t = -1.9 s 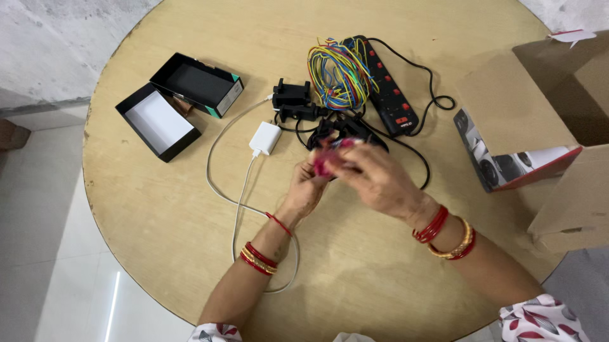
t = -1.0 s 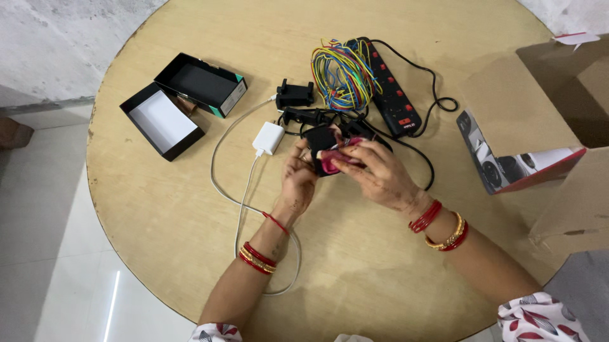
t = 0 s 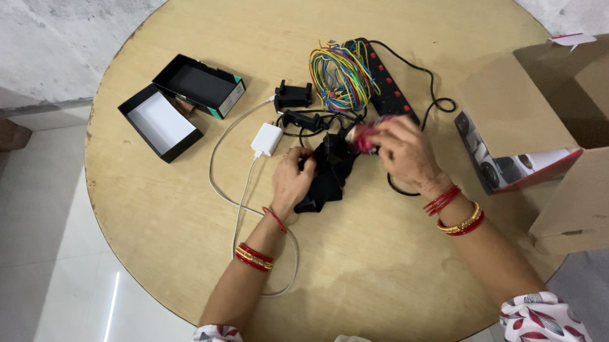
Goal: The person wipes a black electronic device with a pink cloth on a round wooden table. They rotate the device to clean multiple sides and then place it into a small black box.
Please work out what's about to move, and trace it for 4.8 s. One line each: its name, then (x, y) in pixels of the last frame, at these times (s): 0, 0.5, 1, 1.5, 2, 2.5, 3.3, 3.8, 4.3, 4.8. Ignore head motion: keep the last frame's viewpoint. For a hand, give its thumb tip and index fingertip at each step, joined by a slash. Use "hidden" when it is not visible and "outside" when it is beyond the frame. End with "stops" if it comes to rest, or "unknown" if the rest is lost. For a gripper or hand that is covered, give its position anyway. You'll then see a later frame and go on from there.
black phone mount with head strap: (327, 171) (327, 163) (341, 162) (336, 160) (341, 167) (340, 162) (328, 156) (335, 166) (339, 182) (339, 185)
pink cloth: (367, 138) (352, 137) (355, 132) (360, 122) (331, 148) (367, 125) (363, 124) (375, 120) (375, 126) (340, 150)
left hand: (312, 158)/(309, 152) (329, 149)/(316, 132) (341, 170)/(335, 145) (329, 166)/(322, 144) (337, 176)/(326, 149) (323, 169)/(318, 144) (313, 151)/(302, 134) (320, 151)/(313, 129) (343, 158)/(345, 143) (339, 160)/(339, 141)
right hand: (382, 145)/(370, 137) (363, 156)/(349, 133) (376, 151)/(354, 132) (382, 148)/(361, 123) (343, 180)/(325, 162) (387, 141)/(370, 124) (372, 150)/(364, 124) (380, 141)/(377, 115) (368, 147)/(376, 136) (352, 169)/(333, 152)

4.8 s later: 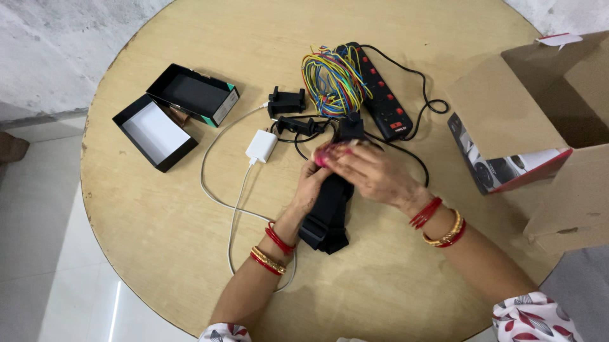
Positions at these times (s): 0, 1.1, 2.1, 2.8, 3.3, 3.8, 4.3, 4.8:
pink cloth: (331, 154) (358, 133) (331, 162) (339, 156) (329, 165) (336, 163) (349, 149) (357, 140)
left hand: (332, 163)/(332, 144) (339, 166)/(336, 141) (325, 171)/(319, 134) (324, 160)/(325, 130) (326, 178)/(330, 160) (344, 190)/(350, 169) (343, 189)/(354, 193) (351, 194)/(355, 178)
right hand: (343, 173)/(325, 157) (363, 143)/(354, 132) (346, 173)/(330, 168) (361, 165)/(342, 155) (353, 172)/(335, 167) (361, 170)/(342, 170) (371, 155)/(347, 148) (374, 148)/(355, 142)

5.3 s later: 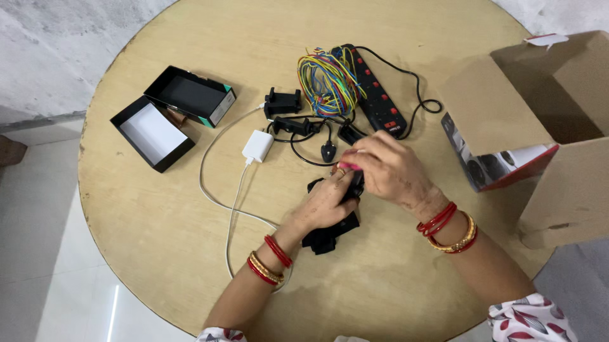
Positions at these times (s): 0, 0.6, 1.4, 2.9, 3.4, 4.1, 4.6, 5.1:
black phone mount with head strap: (343, 201) (331, 186) (328, 185) (334, 188) (335, 188) (333, 184) (329, 180) (328, 180)
pink cloth: (348, 165) (338, 153) (330, 152) (345, 148) (341, 155) (333, 168) (338, 154) (344, 161)
left hand: (353, 202)/(353, 175) (337, 177)/(331, 144) (330, 176)/(323, 141) (331, 184)/(330, 150) (330, 190)/(337, 153) (328, 190)/(327, 150) (326, 189)/(329, 144) (327, 186)/(328, 150)
right hand: (361, 162)/(346, 156) (347, 177)/(342, 138) (343, 176)/(324, 159) (355, 170)/(344, 154) (354, 170)/(341, 162) (347, 176)/(334, 168) (356, 175)/(343, 158) (343, 166)/(341, 159)

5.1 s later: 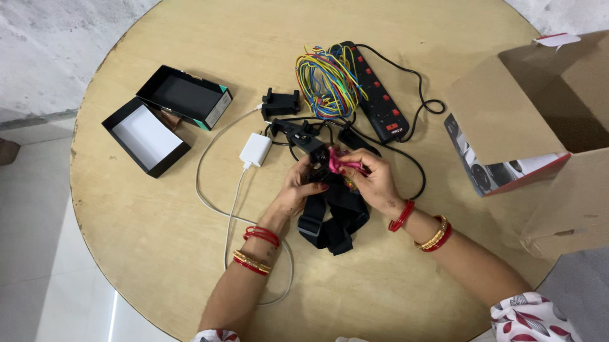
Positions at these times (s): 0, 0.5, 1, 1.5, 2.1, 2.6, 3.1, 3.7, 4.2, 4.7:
black phone mount with head strap: (326, 184) (322, 189) (319, 185) (319, 180) (320, 182) (316, 180) (319, 181) (323, 176) (319, 173) (330, 167)
pink cloth: (343, 164) (327, 169) (332, 169) (341, 181) (345, 159) (333, 177) (336, 160) (341, 155) (338, 161) (351, 170)
left hand: (325, 190)/(326, 153) (315, 181)/(319, 145) (316, 185)/(313, 139) (314, 178)/(308, 135) (316, 182)/(321, 145) (313, 170)/(308, 139) (318, 165)/(306, 134) (332, 187)/(325, 147) (325, 179)/(324, 164) (328, 184)/(327, 164)
right hand: (342, 170)/(340, 163) (327, 193)/(322, 184) (337, 187)/(327, 181) (352, 188)/(341, 187) (352, 174)/(343, 170) (344, 192)/(333, 193) (351, 182)/(334, 177) (348, 182)/(335, 177) (343, 187)/(333, 176) (359, 182)/(351, 176)

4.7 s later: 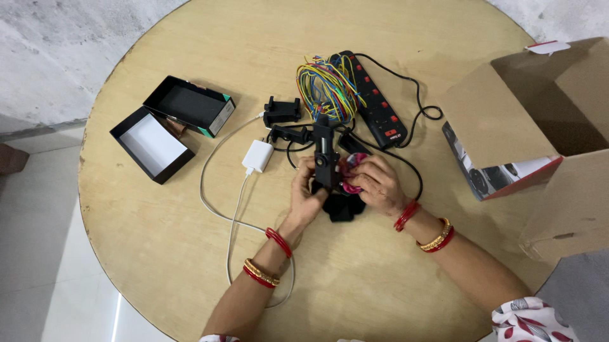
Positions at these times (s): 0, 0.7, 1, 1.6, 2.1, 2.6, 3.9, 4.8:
black phone mount with head strap: (330, 171) (327, 172) (328, 173) (328, 172) (334, 173) (331, 174) (317, 162) (312, 159)
pink cloth: (351, 173) (346, 184) (346, 177) (358, 165) (366, 164) (344, 168) (351, 166) (330, 187)
left hand: (329, 188)/(328, 167) (335, 202)/(329, 174) (333, 207)/(330, 181) (331, 184)/(319, 157) (321, 169)/(320, 160) (316, 169)/(317, 160) (304, 166)/(289, 145) (317, 175)/(284, 138)
right hand: (359, 186)/(352, 180) (345, 188)/(343, 181) (349, 186)/(343, 176) (348, 176)/(355, 160) (351, 165)/(361, 156) (338, 194)/(323, 187) (355, 178)/(348, 174) (339, 193)/(334, 190)

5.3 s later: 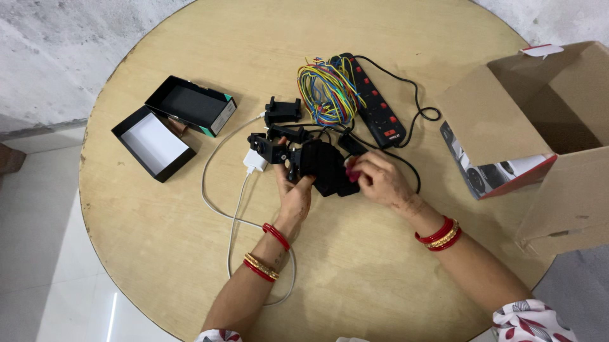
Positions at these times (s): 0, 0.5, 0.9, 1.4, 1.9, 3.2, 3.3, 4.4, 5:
black phone mount with head strap: (312, 161) (317, 169) (321, 171) (322, 172) (332, 170) (314, 166) (315, 164) (318, 159) (316, 159)
pink cloth: (352, 173) (338, 175) (357, 161) (345, 173) (358, 171) (367, 170) (343, 185) (357, 173) (347, 179)
left hand: (315, 177)/(283, 139) (310, 173)/(308, 146) (322, 172)/(317, 149) (332, 187)/(332, 162) (331, 182)/(322, 156) (316, 171)/(291, 150) (317, 170)/(294, 149) (319, 183)/(295, 150) (302, 160)/(327, 159)
right hand: (361, 173)/(355, 172) (342, 186)/(336, 176) (365, 168)/(361, 156) (357, 172)/(347, 168) (354, 170)/(353, 164) (366, 168)/(365, 149) (343, 191)/(336, 171) (345, 183)/(332, 176) (339, 198)/(325, 194)

